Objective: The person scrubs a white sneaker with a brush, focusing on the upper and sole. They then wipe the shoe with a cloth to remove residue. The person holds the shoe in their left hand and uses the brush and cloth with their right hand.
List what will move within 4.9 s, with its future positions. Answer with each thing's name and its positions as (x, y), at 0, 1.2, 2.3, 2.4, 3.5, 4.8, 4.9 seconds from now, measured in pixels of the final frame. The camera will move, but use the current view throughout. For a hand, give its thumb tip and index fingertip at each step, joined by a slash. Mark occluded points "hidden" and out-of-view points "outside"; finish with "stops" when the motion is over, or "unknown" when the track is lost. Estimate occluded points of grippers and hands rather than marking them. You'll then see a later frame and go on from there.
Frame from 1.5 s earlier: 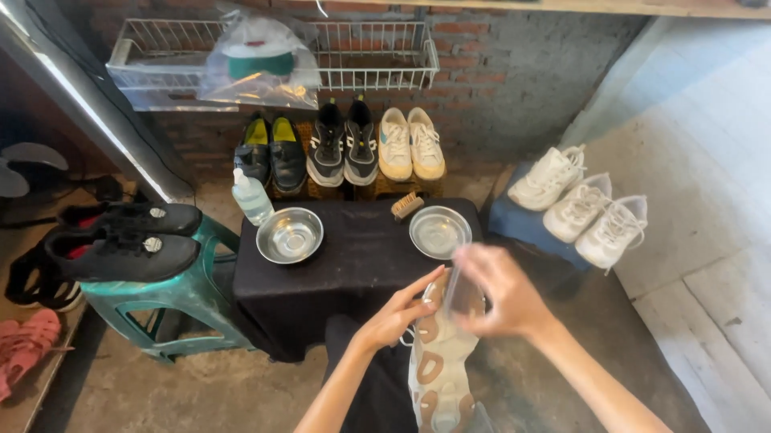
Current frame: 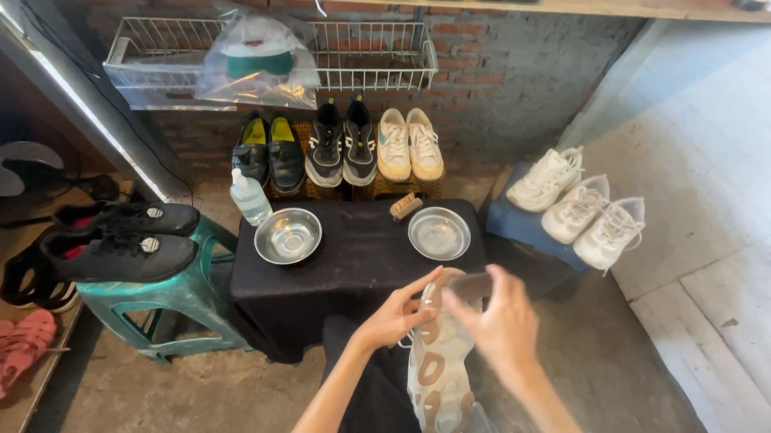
dark scrubbing brush: (470, 287) (483, 295) (471, 294) (481, 291) (488, 284) (463, 289) (474, 277)
right hand: (447, 297)/(493, 269) (461, 299)/(506, 278) (454, 298)/(501, 280) (455, 299)/(501, 281) (461, 293)/(511, 274) (449, 300)/(485, 266) (451, 297)/(480, 255)

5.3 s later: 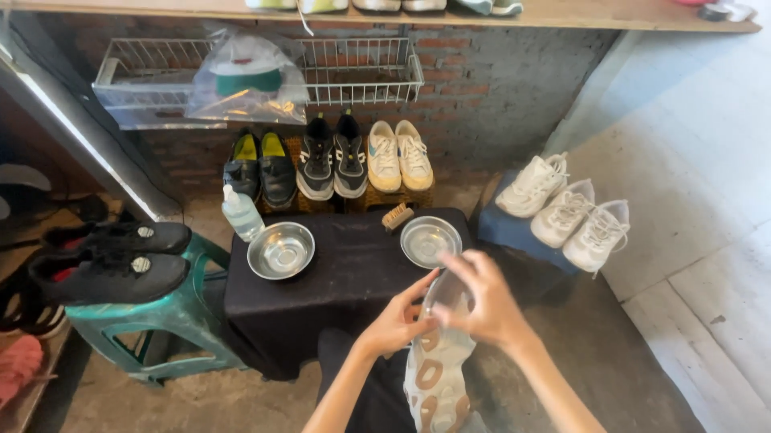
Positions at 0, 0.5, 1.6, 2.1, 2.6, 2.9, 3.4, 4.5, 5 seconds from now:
dark scrubbing brush: (445, 291) (446, 280) (458, 295) (452, 294) (450, 300) (483, 287) (479, 290) (475, 296) (475, 302)
left hand: (440, 320)/(438, 269) (440, 319)/(427, 263) (435, 320)/(442, 272) (435, 328)/(443, 275) (436, 337)/(445, 276) stops
right hand: (440, 299)/(446, 247) (437, 284)/(437, 242) (448, 318)/(458, 260) (439, 325)/(444, 265) (439, 323)/(455, 268) (452, 303)/(483, 264) (452, 294)/(491, 267) (451, 302)/(496, 280) (449, 304)/(496, 290)

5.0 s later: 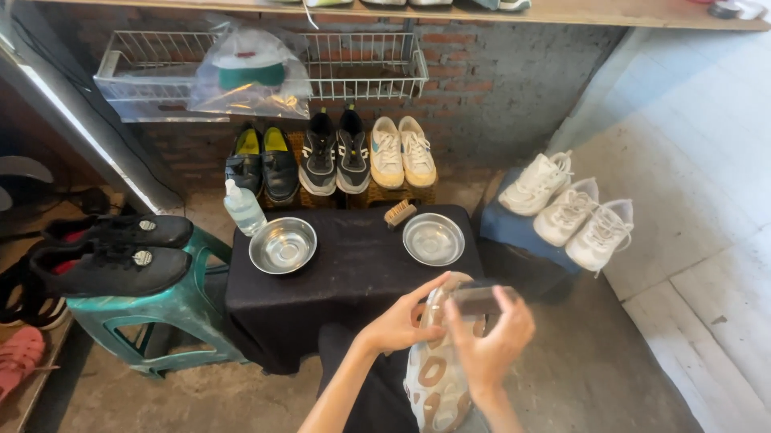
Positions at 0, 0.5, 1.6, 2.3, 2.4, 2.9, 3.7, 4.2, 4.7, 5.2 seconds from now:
dark scrubbing brush: (479, 301) (481, 300) (470, 303) (488, 291) (469, 322) (479, 307) (470, 334) (475, 332) (467, 361) (471, 326)
right hand: (454, 302)/(501, 289) (458, 303)/(503, 287) (452, 304)/(491, 283) (471, 328)/(474, 275) (468, 343)/(466, 286) (477, 345)/(475, 284) (471, 363)/(465, 302) (473, 368)/(467, 306) (469, 385)/(455, 322) (463, 360)/(473, 295)

